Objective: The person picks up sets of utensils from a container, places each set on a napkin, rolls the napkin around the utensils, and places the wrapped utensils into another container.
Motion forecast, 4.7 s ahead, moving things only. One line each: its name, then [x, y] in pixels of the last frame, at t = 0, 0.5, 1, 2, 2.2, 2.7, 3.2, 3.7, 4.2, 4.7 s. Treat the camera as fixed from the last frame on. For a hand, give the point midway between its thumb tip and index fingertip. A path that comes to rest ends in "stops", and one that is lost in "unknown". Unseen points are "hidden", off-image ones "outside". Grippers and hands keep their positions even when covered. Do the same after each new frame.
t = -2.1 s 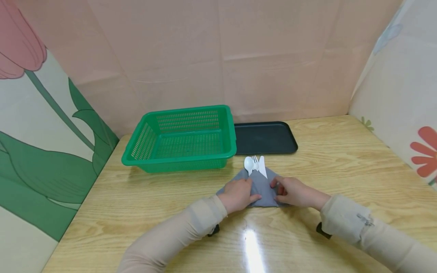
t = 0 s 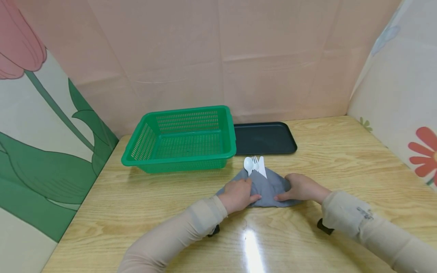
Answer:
right hand: [288, 196] [292, 190] [289, 191] [285, 187] [284, 187] [280, 187] [278, 187] [277, 187] [274, 188] [271, 190]

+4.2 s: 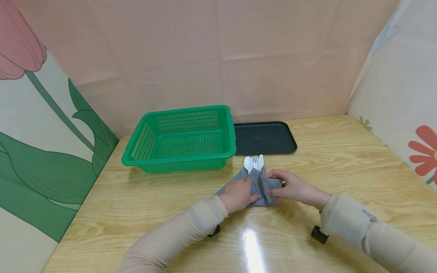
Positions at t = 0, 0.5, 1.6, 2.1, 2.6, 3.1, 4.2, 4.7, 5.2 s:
gray cloth napkin: [259, 187] [258, 187] [257, 188] [255, 188] [253, 188] stops
left hand: [262, 192] [262, 192] [262, 191] [258, 195] [252, 191] [256, 196] [250, 198] [254, 198] [254, 199]
right hand: [274, 188] [271, 190] [269, 191] [267, 193] [267, 196] [265, 197] [259, 199] stops

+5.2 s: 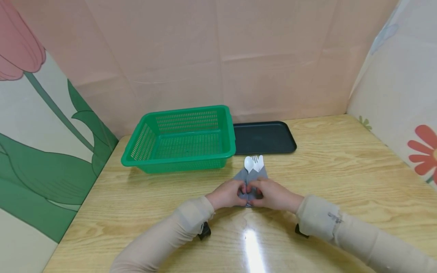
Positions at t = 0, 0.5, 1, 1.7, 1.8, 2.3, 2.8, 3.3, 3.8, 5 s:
left hand: [254, 199] [246, 191] [234, 191] [229, 193] [229, 193] [230, 191] [232, 189] [234, 187] [237, 185] [245, 183]

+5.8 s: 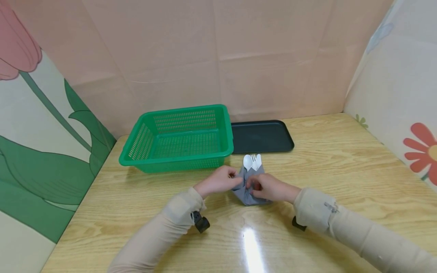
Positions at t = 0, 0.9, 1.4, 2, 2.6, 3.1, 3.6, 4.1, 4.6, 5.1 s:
gray cloth napkin: [250, 187] [254, 187] [255, 187] [256, 187] stops
left hand: [244, 181] [255, 180] [260, 181] [264, 182] [265, 182] [264, 178] [260, 185] [261, 186] [262, 188] [263, 189]
right hand: [259, 191] [261, 191] [262, 190] [262, 188] [265, 188] [265, 187] [264, 188] [265, 188] [270, 177] [273, 181]

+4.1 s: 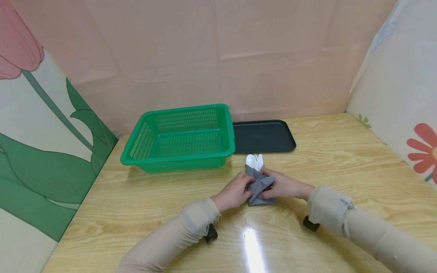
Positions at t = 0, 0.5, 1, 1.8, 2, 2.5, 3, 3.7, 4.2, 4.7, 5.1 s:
left hand: [262, 186] [264, 188] [265, 189] [266, 192] [266, 192] [266, 192] [267, 192] [272, 190] stops
right hand: [266, 188] [272, 178] [275, 181] [280, 191] [280, 191] [280, 191] stops

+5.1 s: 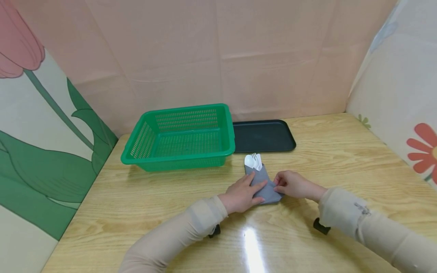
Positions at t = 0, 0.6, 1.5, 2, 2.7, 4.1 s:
left hand: [273, 190] [273, 191] [271, 189] [265, 183] [261, 182] [267, 177]
right hand: [283, 189] [279, 186] [272, 192] stops

